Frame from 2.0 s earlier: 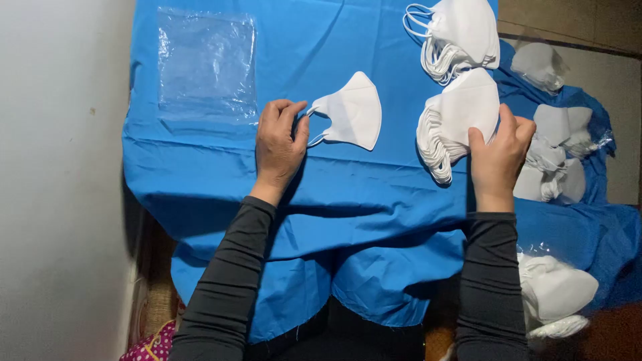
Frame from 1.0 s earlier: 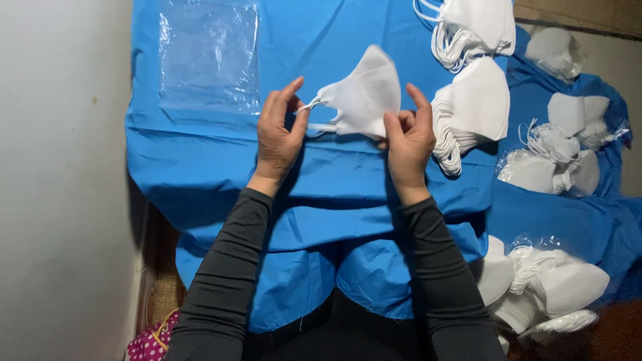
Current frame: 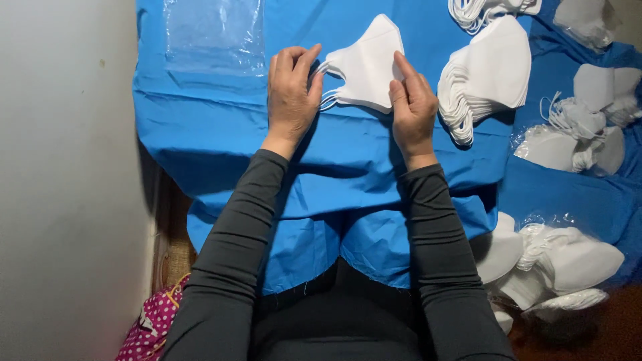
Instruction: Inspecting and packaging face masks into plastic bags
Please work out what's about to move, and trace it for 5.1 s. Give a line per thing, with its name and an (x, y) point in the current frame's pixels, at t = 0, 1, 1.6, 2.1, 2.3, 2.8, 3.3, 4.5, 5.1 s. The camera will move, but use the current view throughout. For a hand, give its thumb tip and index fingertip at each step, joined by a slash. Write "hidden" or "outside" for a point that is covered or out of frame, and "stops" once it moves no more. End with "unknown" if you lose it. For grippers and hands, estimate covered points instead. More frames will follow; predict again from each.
white folded face mask: (499, 60) (499, 60) (503, 55) (501, 56) (498, 49) (366, 69) (363, 63) stops
left hand: (317, 71)/(317, 47) (313, 69)/(316, 65) (314, 69)/(312, 50) (317, 67)/(311, 44) (321, 66)/(310, 40) (315, 66)/(303, 30) (315, 72)/(313, 43) stops
right hand: (395, 83)/(399, 56) (501, 91)/(534, 67) (519, 89)/(544, 55) (533, 83)/(534, 73) (519, 81)/(518, 77) (395, 92)/(414, 60) (388, 84)/(388, 60) (496, 85)/(550, 56) (520, 74)/(524, 70)

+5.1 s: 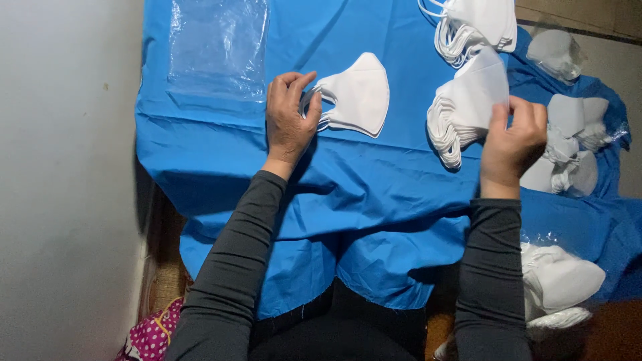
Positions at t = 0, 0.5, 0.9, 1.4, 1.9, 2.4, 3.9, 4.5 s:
white folded face mask: (481, 88) (362, 98) (364, 89) (361, 93) (357, 94) (358, 95) hidden hidden
white folded face mask: hidden (477, 95) (477, 95) (477, 95) (477, 95) (477, 95) (366, 94) (357, 92)
left hand: (315, 92)/(313, 73) (320, 113)/(308, 61) (314, 92)/(310, 69) (310, 91)/(311, 75) (307, 98)/(317, 80) (310, 96)/(315, 80) (334, 119)/(313, 65) (309, 94)/(311, 74)
right hand: (503, 106)/(506, 103) (394, 122)/(391, 111) (386, 109)/(397, 84) (383, 113)/(384, 97) (380, 113)/(378, 97) (487, 116)/(515, 90) (396, 119)/(397, 107) (383, 107)/(385, 87)

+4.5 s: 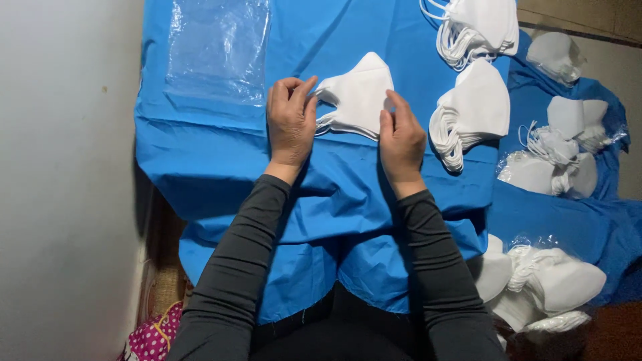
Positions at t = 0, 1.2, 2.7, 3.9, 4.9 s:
white folded face mask: (480, 98) (482, 94) (363, 96) (364, 94) hidden
white folded face mask: hidden hidden (481, 100) (484, 94) (362, 87)
right hand: (386, 109)/(389, 89) (480, 113)/(513, 92) (391, 108)/(395, 87) (478, 118)/(520, 88) (386, 107)/(395, 80)

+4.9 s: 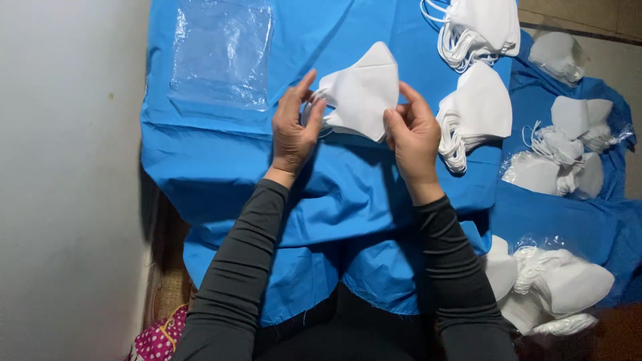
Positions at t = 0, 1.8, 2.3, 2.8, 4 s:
left hand: (324, 102)/(312, 71) (320, 90)/(319, 75) (318, 85)/(316, 69) (326, 93)/(322, 76) (321, 97)/(324, 86)

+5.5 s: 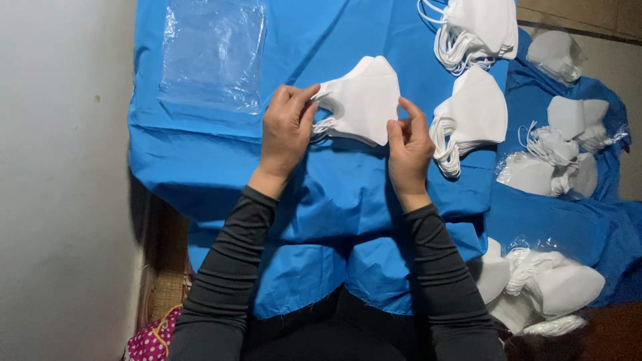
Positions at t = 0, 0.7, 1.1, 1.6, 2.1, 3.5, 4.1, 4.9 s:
white folded face mask: (478, 106) (478, 106) (478, 106) (481, 105) (474, 95) (363, 101) stops
left hand: (315, 103)/(318, 83) (318, 114)/(310, 94) (317, 113)/(311, 95) (312, 112)/(310, 95) (309, 110)/(306, 88) (314, 114)/(318, 94) (315, 110)/(314, 93) (312, 107)/(312, 91)
right hand: (393, 121)/(403, 101) (384, 118)/(384, 103) (478, 128)/(497, 109) (480, 130)/(517, 107) (497, 127)/(492, 117) (387, 121)/(386, 104) (490, 130)/(522, 105) (488, 130)/(513, 111)

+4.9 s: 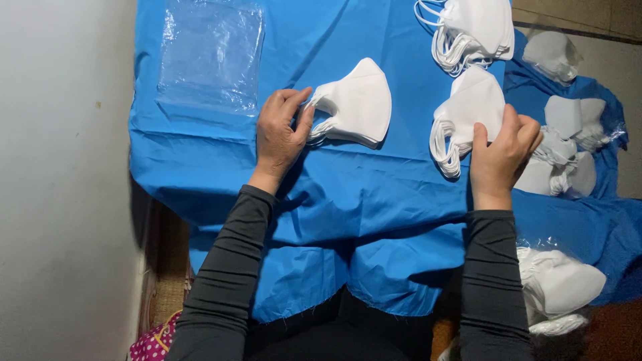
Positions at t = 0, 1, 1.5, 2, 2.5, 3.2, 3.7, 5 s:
white folded face mask: (475, 103) (367, 100) (361, 101) (361, 103) (362, 100) (362, 100) (362, 100) hidden
white folded face mask: hidden (475, 109) (475, 109) (475, 109) (475, 109) (477, 106) (475, 107) (360, 101)
right hand: (484, 127)/(508, 108) (397, 118)/(411, 93) (384, 117)/(387, 102) (384, 122)/(384, 109) (479, 126)/(512, 100) (477, 128)/(513, 105) (500, 127)/(503, 120) (383, 119)/(382, 101)

